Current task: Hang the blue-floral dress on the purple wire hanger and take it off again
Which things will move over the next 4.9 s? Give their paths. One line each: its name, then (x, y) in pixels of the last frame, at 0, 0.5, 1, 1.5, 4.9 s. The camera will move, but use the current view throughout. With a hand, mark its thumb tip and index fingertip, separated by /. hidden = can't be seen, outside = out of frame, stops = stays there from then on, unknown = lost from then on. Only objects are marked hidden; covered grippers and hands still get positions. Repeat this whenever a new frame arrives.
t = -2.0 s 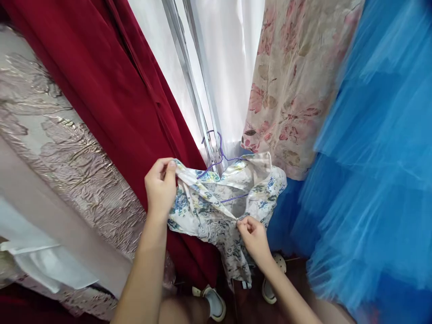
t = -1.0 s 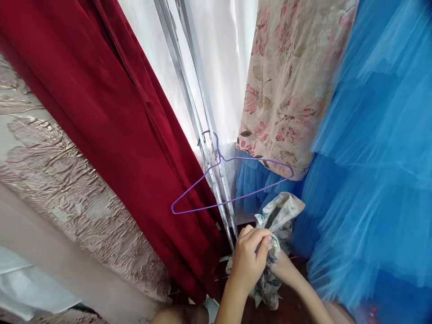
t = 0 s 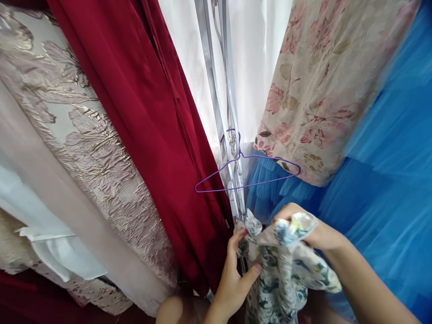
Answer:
blue-floral dress: (283, 270) (314, 268) (241, 263) (232, 249) (222, 232)
left hand: (258, 265)/(244, 232) (270, 303)/(265, 281) (179, 240)/(185, 246) (191, 187)/(197, 189) (217, 271)/(214, 269)
right hand: (278, 235)/(299, 245) (310, 197)/(313, 211) (269, 198)/(261, 195) (275, 211)/(265, 215) (239, 236)/(242, 242)

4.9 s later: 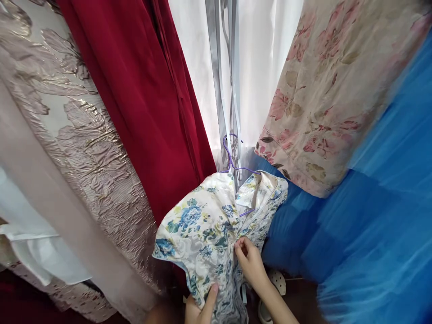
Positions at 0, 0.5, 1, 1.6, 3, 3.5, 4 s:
blue-floral dress: (217, 238) (220, 238) (226, 236) (234, 237) (253, 281) (251, 268) (210, 269)
left hand: (209, 281)/(207, 278) (239, 275)/(241, 271) (255, 295)/(253, 300) (229, 195)/(236, 186) (253, 257)/(255, 252) unknown
right hand: (235, 243)/(237, 250) (239, 277)/(244, 291) (238, 193)/(240, 207) (238, 192)/(235, 200) (242, 287)/(237, 274) (247, 217)/(239, 217) (253, 229)/(244, 233)

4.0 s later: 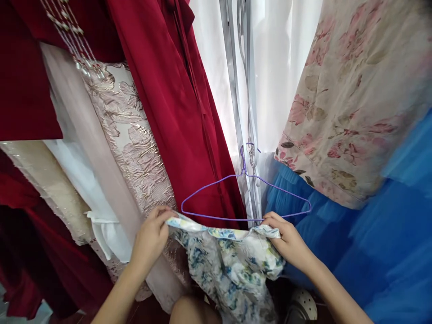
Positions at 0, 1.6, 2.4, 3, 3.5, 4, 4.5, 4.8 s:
blue-floral dress: (229, 265) (256, 238) (215, 250) hidden hidden (254, 238) (257, 237) (260, 237)
purple wire hanger: (246, 196) (246, 196) hidden hidden hidden (261, 190) stops
left hand: (165, 224)/(178, 220) (211, 191)/(211, 190) unknown

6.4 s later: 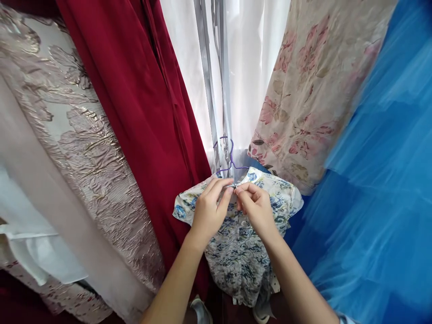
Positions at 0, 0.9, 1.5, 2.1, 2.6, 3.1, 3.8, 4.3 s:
blue-floral dress: (236, 236) (241, 231) (273, 237) (264, 279) (248, 268) (213, 265) (216, 255) (243, 242)
left hand: (229, 190)/(234, 184) (170, 205)/(173, 210) (256, 247)/(258, 258) (253, 290)/(251, 273) (196, 287)/(196, 296) (156, 227)/(160, 230) (182, 195)/(186, 192) (194, 194)/(193, 192)
right hand: (236, 190)/(235, 196) (238, 255)/(242, 260) (246, 279)/(250, 284) (264, 262)/(269, 281) (258, 197)/(260, 190) (245, 206)/(254, 218) (242, 212)/(251, 224) (294, 181)/(289, 182)

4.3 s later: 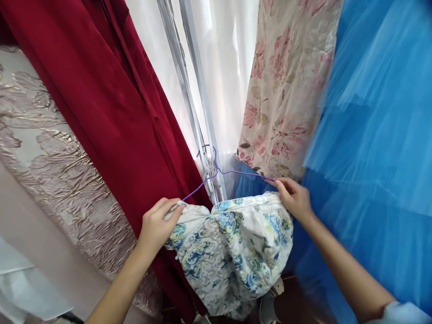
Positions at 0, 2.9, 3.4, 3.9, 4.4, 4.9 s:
blue-floral dress: (233, 252) hidden (198, 262) (203, 255) (209, 246) (200, 248)
purple wire hanger: (221, 184) hidden (197, 194) stops

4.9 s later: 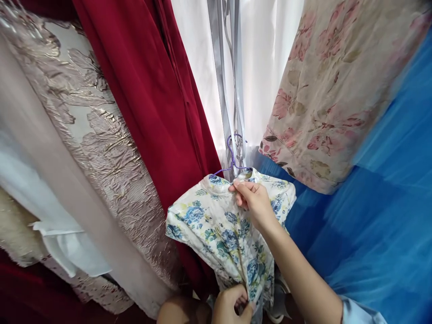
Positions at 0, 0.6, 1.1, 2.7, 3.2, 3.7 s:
blue-floral dress: (233, 234) (242, 236) (231, 213) (294, 286) (240, 283) (211, 260)
right hand: (235, 181)/(231, 194) (242, 190)/(239, 198) (243, 231)/(245, 240) (300, 249)/(298, 270) (250, 206)/(249, 216) (250, 212)/(256, 224)

